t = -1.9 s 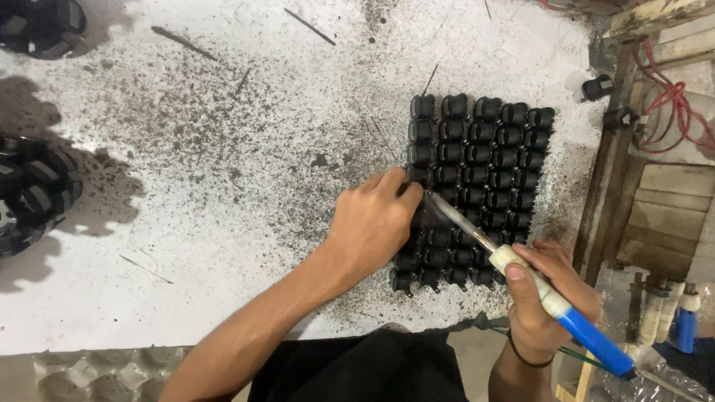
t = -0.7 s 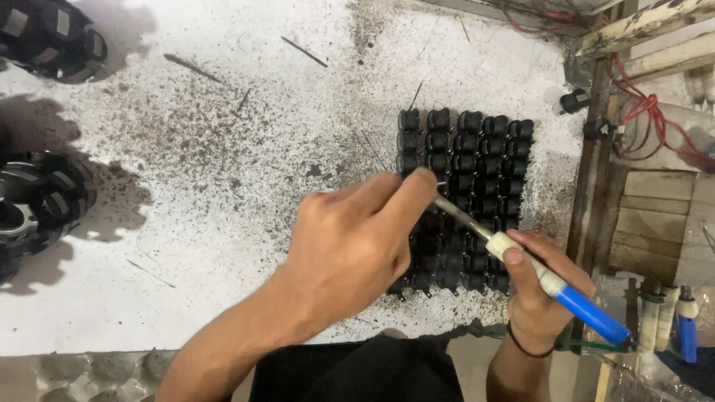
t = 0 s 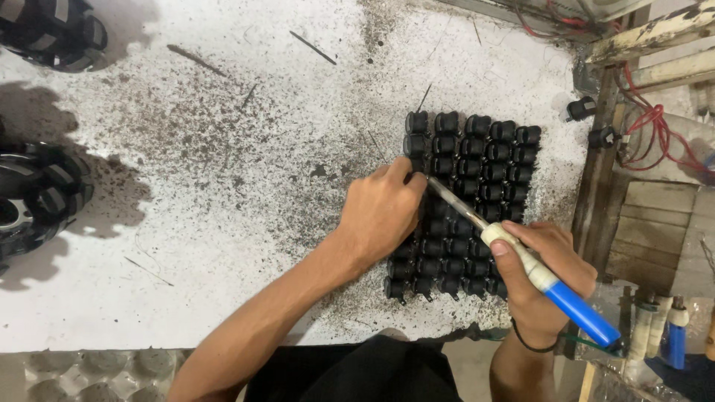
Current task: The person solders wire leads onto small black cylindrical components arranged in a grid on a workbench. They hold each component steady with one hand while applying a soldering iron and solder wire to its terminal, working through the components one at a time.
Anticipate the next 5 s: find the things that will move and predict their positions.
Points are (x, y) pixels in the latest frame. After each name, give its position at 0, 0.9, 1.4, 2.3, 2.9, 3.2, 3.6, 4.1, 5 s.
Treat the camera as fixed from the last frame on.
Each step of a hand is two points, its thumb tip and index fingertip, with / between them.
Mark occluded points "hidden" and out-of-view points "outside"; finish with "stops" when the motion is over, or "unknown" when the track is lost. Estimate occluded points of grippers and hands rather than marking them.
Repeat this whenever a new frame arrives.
blue-handled soldering iron: (521, 256) (533, 241) (529, 228) (533, 228) (532, 204) (530, 201) (530, 198) (528, 197) (615, 400)
thin solder wire: hidden hidden hidden hidden (272, 315) (274, 318) (276, 321) (280, 315) (370, 148)
left hand: (409, 197)/(411, 186) (394, 161)/(425, 141) (403, 178)/(409, 166) (408, 171)/(416, 159) (399, 146)/(407, 134) (411, 152)/(417, 140) (413, 148)/(417, 138) (409, 128)/(413, 121) (368, 133)/(363, 132)
right hand: (496, 239)/(511, 225) (518, 227)/(529, 210) (512, 215)/(520, 203) (509, 212)/(525, 197) (520, 193)/(528, 178) (510, 190)/(520, 171) (505, 180)/(518, 170) (502, 178)/(518, 164) outside/(620, 375)

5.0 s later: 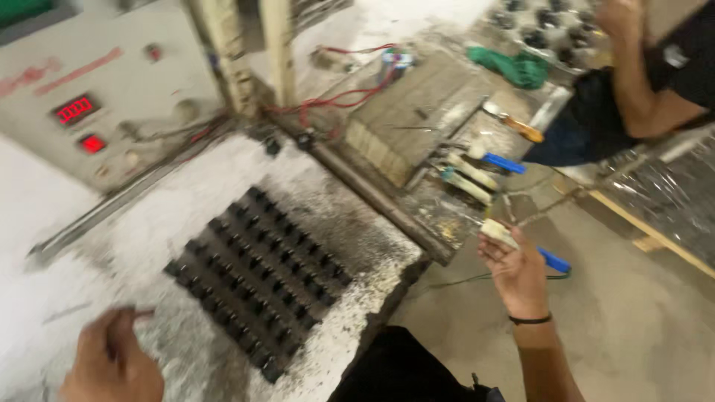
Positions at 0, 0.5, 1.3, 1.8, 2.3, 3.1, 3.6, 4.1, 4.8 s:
blue-handled soldering iron: (505, 237) (434, 192) (425, 209) stops
cream soldering iron with teal collar: (456, 179) (456, 179) (364, 279) (355, 281) (392, 343) (390, 354) (388, 360) (388, 357) (405, 321)
thin solder wire: (143, 316) hidden hidden (315, 366) (275, 366) (274, 377) (276, 376) (273, 374) outside
left hand: (120, 315)/(127, 315) (373, 335)/(379, 332) (372, 296)/(377, 294) (302, 379)/(306, 363) (271, 389)/(263, 370) (284, 384)/(278, 368) (287, 381)/(279, 365) (286, 381)/(277, 363) (253, 384)/(243, 373)
right hand: (517, 225)/(496, 217) (447, 212)/(450, 194) (384, 305)/(386, 285) (370, 276)/(339, 274) (386, 349)/(371, 331) (382, 358)/(365, 337) (380, 366)/(364, 343) (376, 362)/(363, 339) (389, 328)/(377, 310)

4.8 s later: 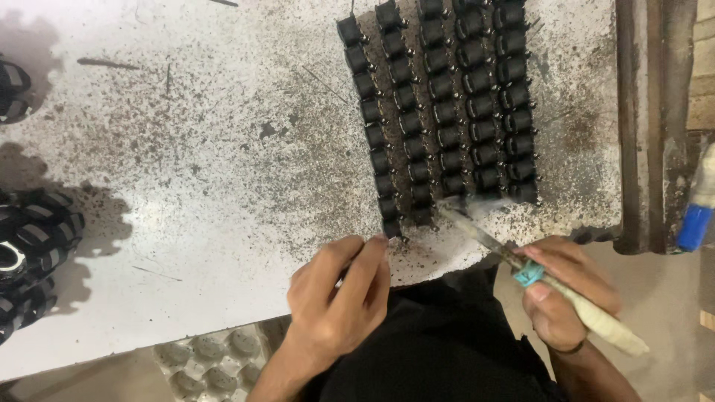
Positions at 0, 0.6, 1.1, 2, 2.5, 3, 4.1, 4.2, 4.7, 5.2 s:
cream soldering iron with teal collar: (536, 277) (493, 267) (496, 264) (493, 269) (491, 244) (491, 249) (498, 239) (491, 247) (496, 218) (496, 210)
thin solder wire: (344, 277) (378, 224) (376, 220) (380, 218) (369, 197) (372, 194) (375, 186) (376, 184) (365, 159) (374, 166)
left hand: (379, 245)/(383, 233) (388, 234)/(390, 208) (384, 231)/(391, 208) (382, 228)/(390, 205) (370, 205)/(382, 181) (380, 207)/(386, 189) (378, 202)/(384, 186) (380, 200)/(386, 185) (356, 167)/(379, 138) (375, 181)/(384, 162)
right hand: (535, 284)/(534, 256) (495, 273)/(489, 238) (498, 270)/(494, 236) (489, 276)/(488, 246) (492, 252)/(489, 220) (491, 254)/(489, 220) (498, 246)/(495, 210) (489, 252)/(488, 217) (495, 220)/(494, 191) (500, 216)/(494, 182)

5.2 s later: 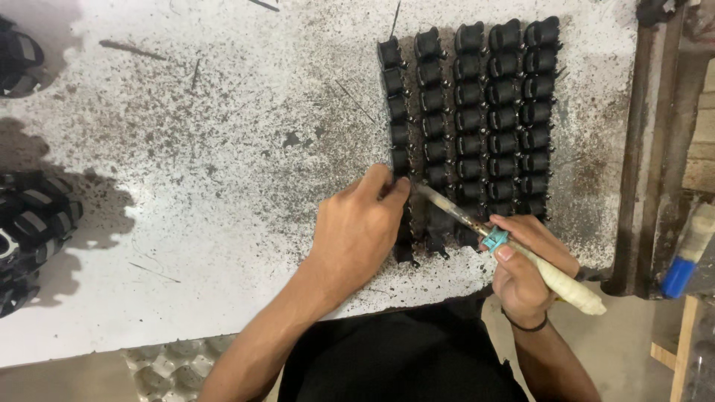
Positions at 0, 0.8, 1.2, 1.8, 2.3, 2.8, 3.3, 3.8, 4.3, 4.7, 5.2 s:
cream soldering iron with teal collar: (503, 243) (501, 248) (540, 234) (500, 223) (503, 215) (502, 219) (543, 200) (502, 192) stops
thin solder wire: (391, 188) (392, 187) (393, 191) (387, 162) (396, 159) (393, 161) (411, 169) (381, 133) (389, 134) (391, 133) (395, 135)
left hand: (391, 202)/(401, 184) (391, 198)/(400, 183) (392, 201)/(406, 178) (381, 180)/(395, 162) (391, 188)/(400, 162) (389, 174)/(399, 155) (387, 187)/(402, 169) (386, 149)/(395, 127) (394, 155)/(403, 135) (398, 150)/(401, 134) (392, 155)/(401, 137)
right hand: (506, 250)/(502, 216) (499, 250)/(499, 219) (537, 242)/(530, 213) (501, 228)/(500, 196) (505, 223)/(496, 194) (504, 222)/(501, 193) (547, 209)/(538, 179) (503, 192)/(498, 164) (504, 195)/(495, 165) (506, 198)/(501, 166) (505, 201)/(501, 167)

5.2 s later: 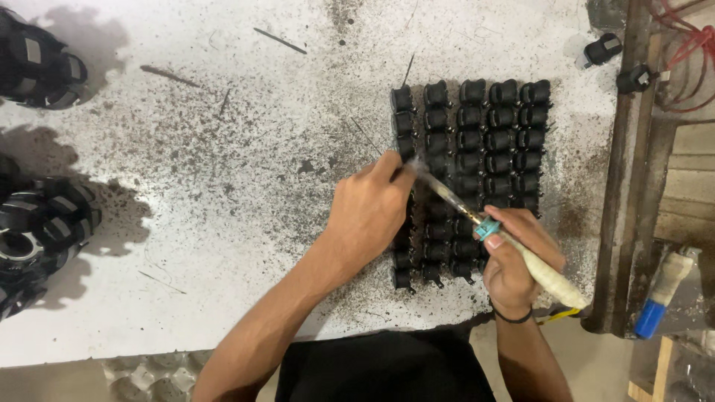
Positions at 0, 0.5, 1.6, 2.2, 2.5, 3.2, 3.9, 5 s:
cream soldering iron with teal collar: (495, 233) (497, 233) (497, 199) (502, 197) (497, 200) (499, 161) (497, 168) (502, 168)
thin solder wire: (400, 170) (402, 164) (397, 141) (300, 315) (302, 313) (297, 314) (301, 312) (305, 300)
left hand: (396, 188)/(405, 172) (397, 180)/(408, 165) (392, 155)/(401, 147) (395, 154)/(404, 144) (396, 151)/(400, 145) (385, 135)/(399, 118) (395, 130)/(402, 125) (397, 127)/(403, 124)
right hand: (497, 238)/(494, 207) (495, 236)/(498, 207) (502, 202)/(500, 179) (507, 202)/(507, 179) (496, 203)/(495, 177) (500, 163)/(496, 142) (494, 167)/(491, 148) (503, 168)/(500, 149)

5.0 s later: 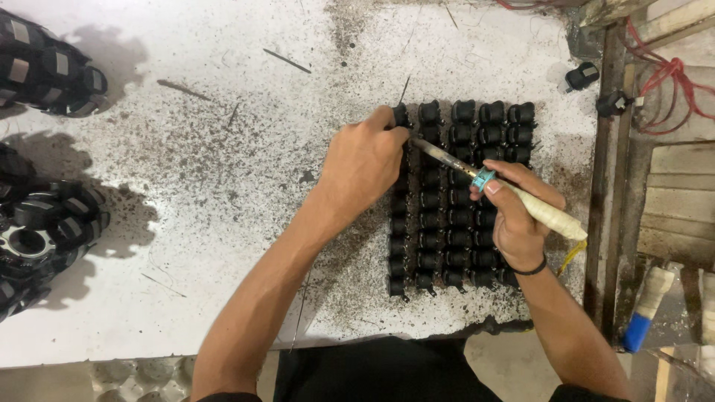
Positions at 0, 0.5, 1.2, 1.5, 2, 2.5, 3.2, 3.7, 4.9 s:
cream soldering iron with teal collar: (492, 183) (497, 183) (491, 184) (533, 165) (485, 153) (486, 153) (489, 154) (486, 154) (685, 304)
left hand: (393, 143)/(399, 140) (393, 143)/(396, 143) (391, 141)/(395, 139) (391, 138)/(397, 138) (377, 121)/(392, 111) (392, 121)/(391, 121) (392, 120)/(395, 120) (392, 114)/(392, 114) (415, 275)/(422, 274)
right hand: (493, 183)/(489, 165) (498, 181)/(497, 163) (486, 183)/(488, 161) (535, 163)/(531, 142) (482, 153)/(479, 133) (487, 152)/(481, 134) (489, 155)/(484, 134) (482, 155)/(478, 134) (677, 321)/(708, 317)

